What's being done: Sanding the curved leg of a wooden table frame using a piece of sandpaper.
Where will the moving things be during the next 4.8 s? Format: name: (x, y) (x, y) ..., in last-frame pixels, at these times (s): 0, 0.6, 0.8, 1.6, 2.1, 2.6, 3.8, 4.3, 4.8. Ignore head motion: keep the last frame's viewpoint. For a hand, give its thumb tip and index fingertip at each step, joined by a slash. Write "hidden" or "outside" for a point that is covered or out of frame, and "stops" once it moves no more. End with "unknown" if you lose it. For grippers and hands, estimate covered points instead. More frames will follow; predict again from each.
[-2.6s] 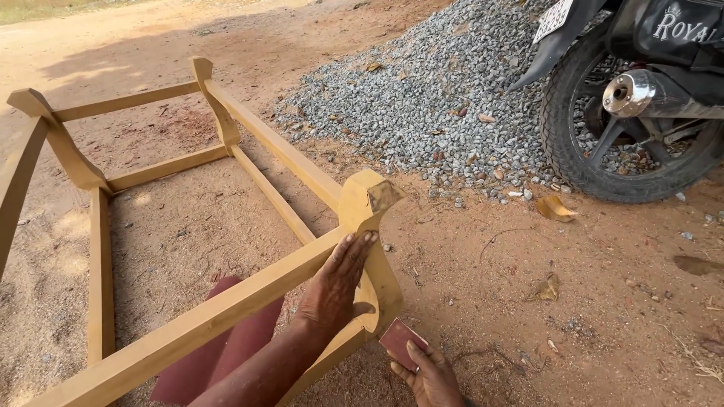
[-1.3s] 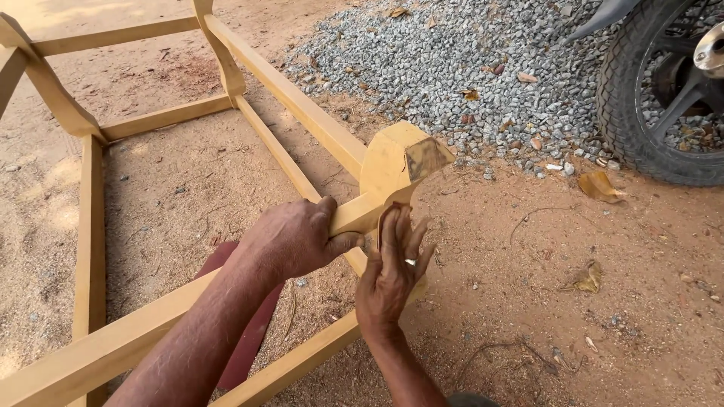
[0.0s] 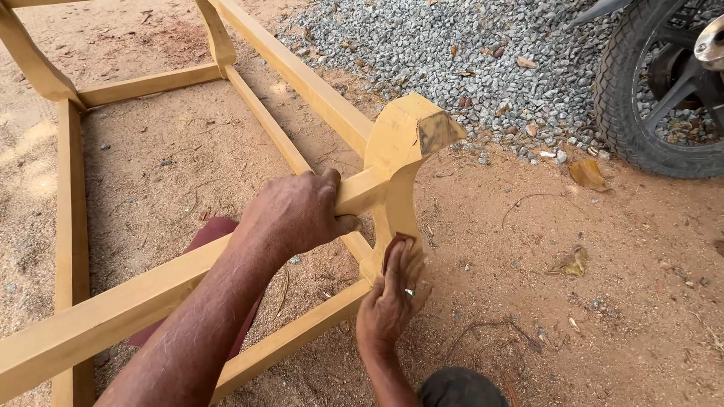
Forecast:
small folded piece of reddish sandpaper: (397, 249) (389, 210) (393, 255) (395, 231) (391, 204) (397, 253) (389, 242) (383, 199) (386, 236)
right hand: (384, 276)/(403, 245) (368, 234)/(397, 208) (377, 279)/(398, 252) (373, 258)/(401, 233) (367, 227)/(399, 202) (378, 277)/(401, 251) (371, 266)/(392, 239) (360, 224)/(397, 196) (367, 267)/(398, 232)

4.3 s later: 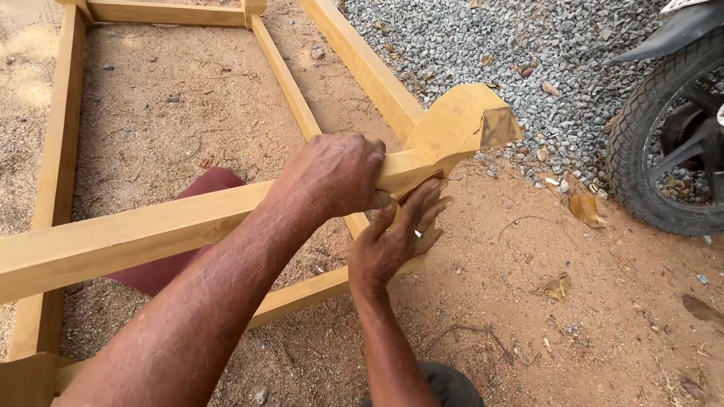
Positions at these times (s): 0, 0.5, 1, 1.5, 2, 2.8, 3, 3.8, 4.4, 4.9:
small folded piece of reddish sandpaper: (421, 185) (415, 223) (422, 237) (438, 191) (439, 216) (447, 235) (456, 201) (442, 239) (460, 234) (442, 192)
left hand: (383, 211)/(363, 175) (389, 204)/(360, 174) (410, 179)/(349, 188) (409, 181)/(353, 183) (412, 185)/(351, 187) (408, 183)/(347, 187) (407, 182)/(347, 182) (411, 182)/(349, 183) (406, 180)/(346, 180) (407, 179)/(346, 176)
right hand: (393, 205)/(434, 186) (392, 249)/(426, 221) (399, 251)/(429, 233) (410, 211)/(444, 190) (413, 243)/(441, 219) (415, 260)/(447, 238) (423, 220)/(453, 202) (461, 245)/(454, 238) (463, 225)/(466, 217) (437, 188)/(441, 184)

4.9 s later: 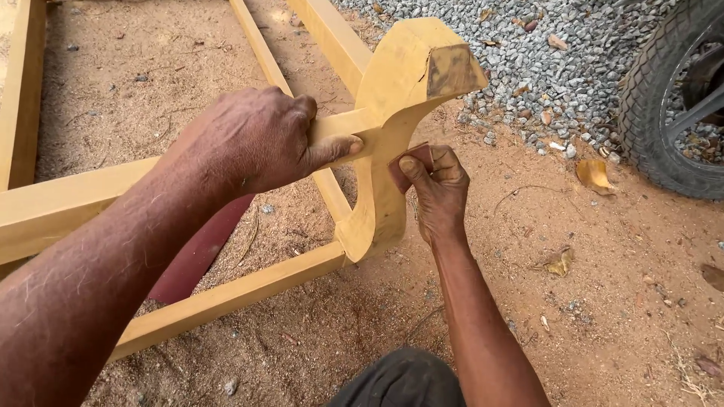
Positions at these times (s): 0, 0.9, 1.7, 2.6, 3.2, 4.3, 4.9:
small folded piece of reddish sandpaper: (411, 166) (405, 196) (403, 181) (400, 216) (400, 231) (403, 211) (399, 213)
right hand: (404, 162)/(410, 157) (407, 188)/(413, 195) (403, 171)/(409, 173) (401, 211)/(405, 212) (404, 227)/(407, 227) (405, 207)/(408, 204) (395, 207)/(405, 208)

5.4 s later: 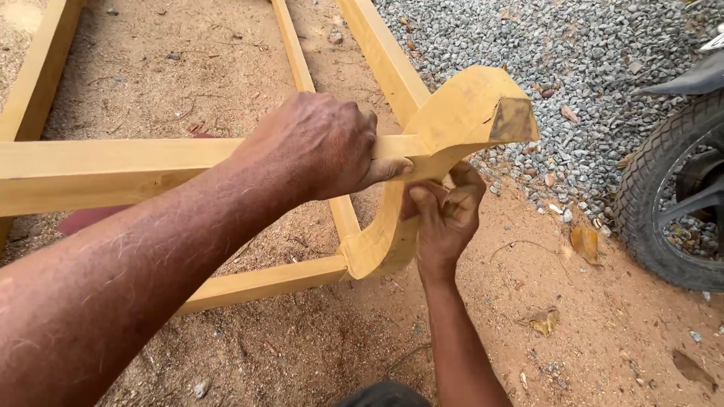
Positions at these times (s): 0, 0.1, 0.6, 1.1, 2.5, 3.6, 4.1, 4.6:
small folded piece of reddish sandpaper: (419, 199) (415, 211) (390, 241) (400, 234) (416, 204) (421, 199) (428, 224) (432, 242)
left hand: (406, 171)/(343, 159) (406, 171)/(339, 159) (408, 173)/(339, 161) (407, 172)/(341, 160) (410, 172)/(340, 159) (412, 171)/(341, 157) (420, 172)/(353, 160) (422, 175)/(353, 158)
right hand: (422, 196)/(439, 202) (411, 206)/(430, 218) (390, 237)/(410, 237) (396, 231)/(416, 236) (414, 197)/(435, 214) (412, 190)/(437, 207) (427, 219)/(439, 233) (432, 234)/(440, 250)

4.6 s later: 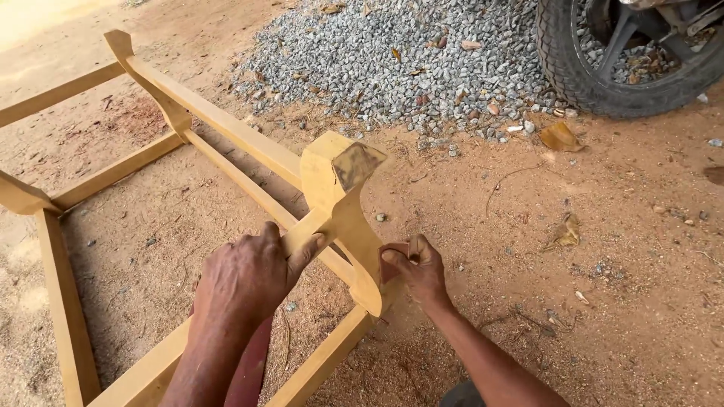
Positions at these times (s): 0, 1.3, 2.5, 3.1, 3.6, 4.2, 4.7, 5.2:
small folded piece of reddish sandpaper: (393, 260) (377, 237) (365, 242) (379, 274) (375, 268) (366, 252) (374, 269) (374, 263)
left hand: (321, 238)/(271, 258) (317, 241)/(266, 256) (314, 236)/(262, 253) (315, 237)/(260, 256) (314, 235)/(261, 253) (317, 230)/(266, 254) stops
right hand: (386, 254)/(404, 261) (370, 232)/(394, 235) (351, 240)/(382, 236) (369, 276)/(394, 272) (367, 269)/(393, 266) (356, 250)/(383, 252) (361, 262)/(387, 260) (363, 263)/(387, 256)

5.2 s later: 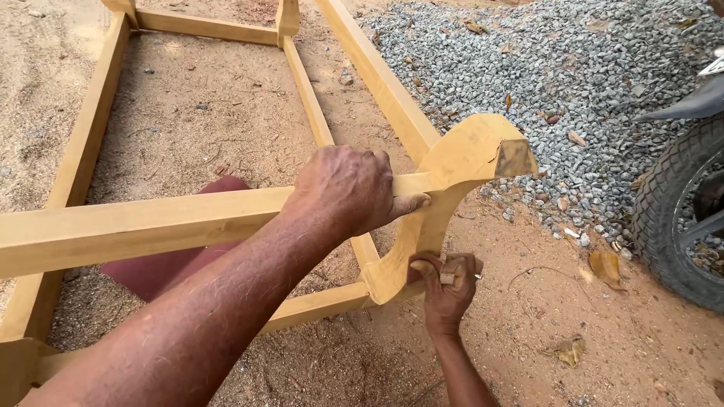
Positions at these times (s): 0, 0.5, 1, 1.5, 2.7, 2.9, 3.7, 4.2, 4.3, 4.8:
small folded piece of reddish sandpaper: (422, 267) (425, 237) (433, 235) (428, 257) (427, 256) (437, 246) (433, 317) (448, 302) (461, 305) (492, 300)
left hand: (429, 204)/(362, 193) (419, 204)/(355, 196) (422, 206)/(361, 197) (427, 207)/(363, 190) (428, 204)/(363, 188) (429, 201)/(362, 188) (432, 206)/(365, 195) (417, 244)/(437, 212) (429, 295)/(455, 251) (426, 291)/(473, 243)
right hand: (411, 260)/(438, 268) (419, 240)/(441, 254) (426, 225)/(445, 244) (429, 252)/(444, 269) (421, 256)/(440, 267) (432, 239)/(452, 254) (429, 305)/(452, 320) (451, 311)/(460, 311) (465, 316)/(465, 308) (497, 313)/(484, 312)

